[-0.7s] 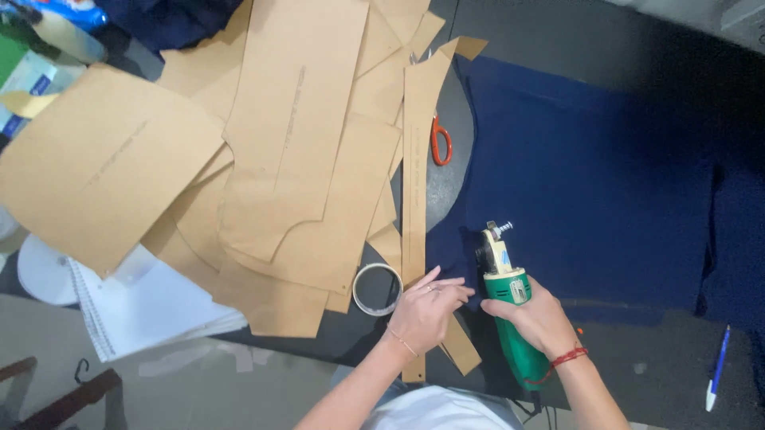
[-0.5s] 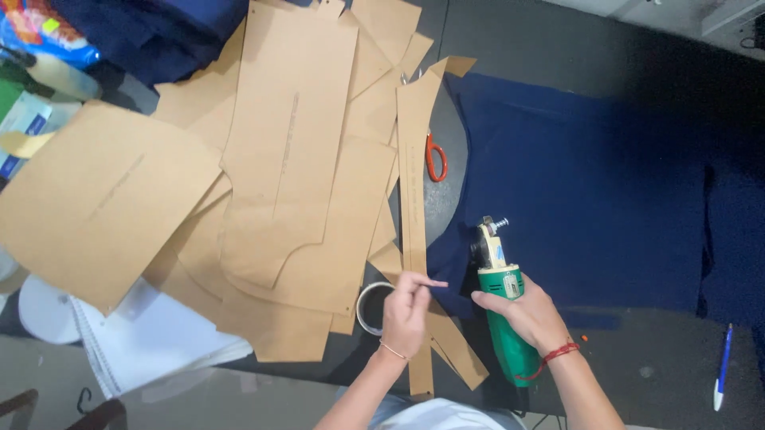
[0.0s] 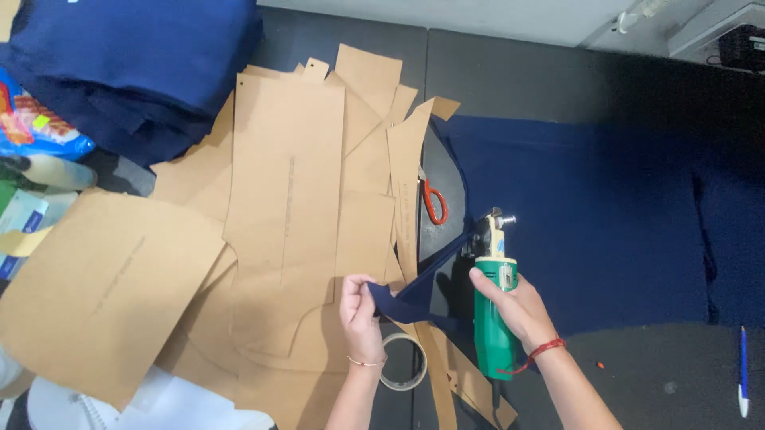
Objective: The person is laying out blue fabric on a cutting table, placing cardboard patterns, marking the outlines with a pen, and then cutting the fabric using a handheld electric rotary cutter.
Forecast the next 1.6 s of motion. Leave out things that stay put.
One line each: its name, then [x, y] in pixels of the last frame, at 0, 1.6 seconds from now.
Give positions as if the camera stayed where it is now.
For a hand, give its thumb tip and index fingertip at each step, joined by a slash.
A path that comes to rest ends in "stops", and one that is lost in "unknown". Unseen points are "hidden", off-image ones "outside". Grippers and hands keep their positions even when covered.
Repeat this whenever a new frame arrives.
green electric rotary cutter: [495, 294] [557, 323]
navy fabric scrap strip: [418, 291] [352, 417]
left hand: [367, 285]/[372, 284] outside
right hand: [474, 271]/[482, 281] [540, 338]/[530, 324]

